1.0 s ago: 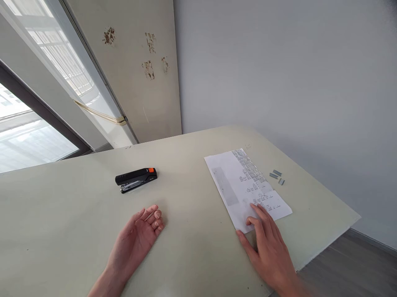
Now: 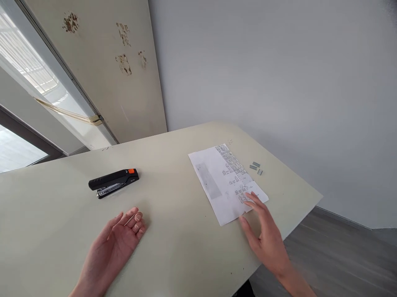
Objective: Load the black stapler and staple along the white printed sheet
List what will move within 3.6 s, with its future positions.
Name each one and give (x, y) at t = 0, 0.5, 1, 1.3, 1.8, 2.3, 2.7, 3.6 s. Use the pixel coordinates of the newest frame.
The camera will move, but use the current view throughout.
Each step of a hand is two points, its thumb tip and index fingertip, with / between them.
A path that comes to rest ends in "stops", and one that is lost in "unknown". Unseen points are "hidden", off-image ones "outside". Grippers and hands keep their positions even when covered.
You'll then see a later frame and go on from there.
silver staple strip: (260, 172) (260, 172) (258, 172) (256, 172) (254, 169) (258, 171) (248, 169) (253, 170)
right hand: (243, 219)/(243, 203) (265, 180)/(267, 174) (259, 172)/(261, 170) (257, 173)/(263, 166) (250, 170)/(252, 162) (255, 171)/(257, 165) (249, 172)/(251, 164) (252, 169)/(253, 166)

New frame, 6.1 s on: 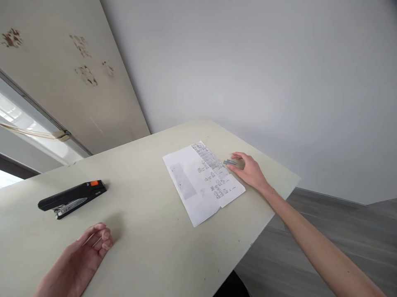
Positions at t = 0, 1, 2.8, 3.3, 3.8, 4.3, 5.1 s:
black stapler with orange button: (73, 198) (73, 198) (73, 198) (73, 198) (73, 198) (74, 207) (177, 207)
white printed sheet: (203, 181) (203, 181) hidden outside stops
small bunch of silver staple strips: (231, 162) (232, 162) (124, 188) stops
silver staple strip: (229, 163) (230, 164) (118, 193) (114, 195) stops
left hand: (97, 233)/(100, 229) (105, 236)/(112, 234) unknown
right hand: (230, 163)/(232, 156) (229, 165)/(231, 160) (114, 197)/(115, 191) (154, 191)/(153, 185) (155, 189)/(156, 188) (155, 183)/(157, 183) (158, 181)/(158, 183)

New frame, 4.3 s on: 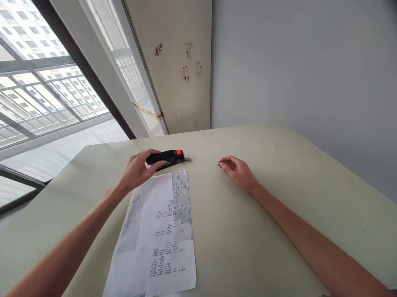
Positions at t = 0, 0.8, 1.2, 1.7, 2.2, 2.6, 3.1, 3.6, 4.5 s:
black stapler with orange button: (166, 158) (235, 193) (235, 194) (232, 195) stops
silver staple strip: (183, 162) (183, 162) (183, 162) (183, 162) (183, 162) (181, 166) (177, 174) (173, 183) (202, 201)
left hand: (167, 162)/(162, 157) (224, 204)/(217, 192) (222, 200)/(212, 197) (217, 202)/(208, 200) (188, 176)/(185, 175) (185, 165)/(179, 168) (179, 177)/(181, 173) (172, 183)/(176, 183) (202, 203)/(205, 200)
right hand: (220, 164)/(220, 165) (225, 163)/(222, 165) (224, 165)/(221, 168) (225, 163)/(223, 173) (222, 175)/(217, 184) (227, 169)/(217, 179) (226, 170)/(218, 179) stops

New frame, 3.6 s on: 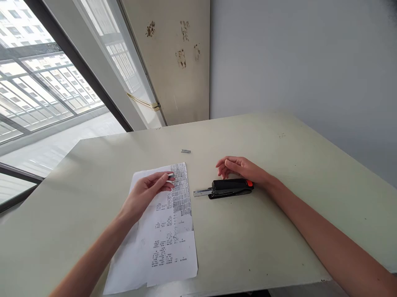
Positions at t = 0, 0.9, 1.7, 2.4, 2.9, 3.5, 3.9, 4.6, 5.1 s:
black stapler with orange button: (230, 188) (231, 188) (231, 191) (232, 193) (232, 193) (232, 193) (232, 193) (226, 208) (223, 209)
white printed sheet: (158, 225) (158, 225) (158, 225) (158, 225) (155, 234) (172, 233) (184, 229) (186, 228) (184, 222)
silver staple strip: (171, 176) (201, 192) hidden hidden hidden hidden hidden hidden hidden
left hand: (169, 175)/(173, 176) (200, 195)/(204, 191) (217, 197)/(213, 188) (186, 215)/(190, 204) outside/(160, 256) (152, 285)/(184, 259) (172, 280)/(199, 258) (205, 263)/(217, 223) (204, 255)/(214, 223)
right hand: (223, 161)/(217, 170) (223, 162)/(217, 170) (231, 152)/(219, 164) (226, 159)/(218, 169) (220, 165)/(210, 173) (208, 165)/(206, 169) (203, 170)/(201, 171) (198, 179)/(198, 179) (194, 181)/(196, 181)

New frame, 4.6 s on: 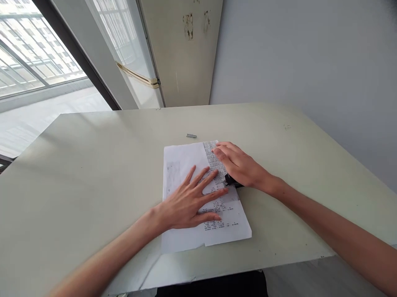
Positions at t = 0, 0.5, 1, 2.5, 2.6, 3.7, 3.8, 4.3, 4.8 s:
black stapler with orange button: (233, 181) (230, 182) (231, 182) (251, 170) (229, 179) (247, 164) (247, 164) (247, 164) (250, 160)
white printed sheet: (202, 194) (200, 192) (200, 193) (200, 195) (201, 195) (189, 207) (203, 215) (290, 173) (285, 159)
left hand: (221, 221)/(229, 190) (218, 216)/(226, 190) (219, 211)/(227, 189) (217, 210)/(226, 186) (216, 211)/(225, 189) (182, 192)/(191, 174) (174, 182)/(183, 167) (200, 155)/(205, 153) (239, 170)/(240, 156)
right hand: (216, 149)/(209, 154) (210, 153)/(207, 155) (211, 153)/(207, 156) (208, 155)/(203, 150) (221, 150)/(211, 146) (230, 200)/(211, 193) (244, 197)/(223, 191) (349, 171)/(339, 163) (332, 164)/(325, 157)

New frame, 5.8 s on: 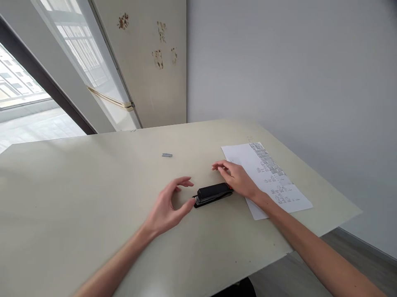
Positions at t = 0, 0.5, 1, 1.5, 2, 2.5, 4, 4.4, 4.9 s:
black stapler with orange button: (213, 194) (212, 194) (202, 194) (192, 202) (196, 201) (206, 186) (167, 163) (141, 160) (141, 160)
silver staple strip: hidden hidden hidden hidden (174, 200) hidden (158, 192) (160, 195) (161, 193)
left hand: (194, 197)/(192, 180) (165, 173)/(180, 176) (164, 176)/(181, 178) (169, 184)/(179, 182) (169, 185)/(182, 182) (179, 192)/(179, 181) (158, 180)/(165, 184) (150, 179)/(166, 177) (154, 178)/(168, 176)
right hand: (219, 167)/(212, 168) (216, 179)/(211, 173) (211, 198)/(200, 196) (201, 198)/(180, 201) (203, 197)/(183, 202) (211, 191)/(199, 179) (168, 170)/(165, 161) (146, 167)/(139, 158) (166, 193)/(160, 185)

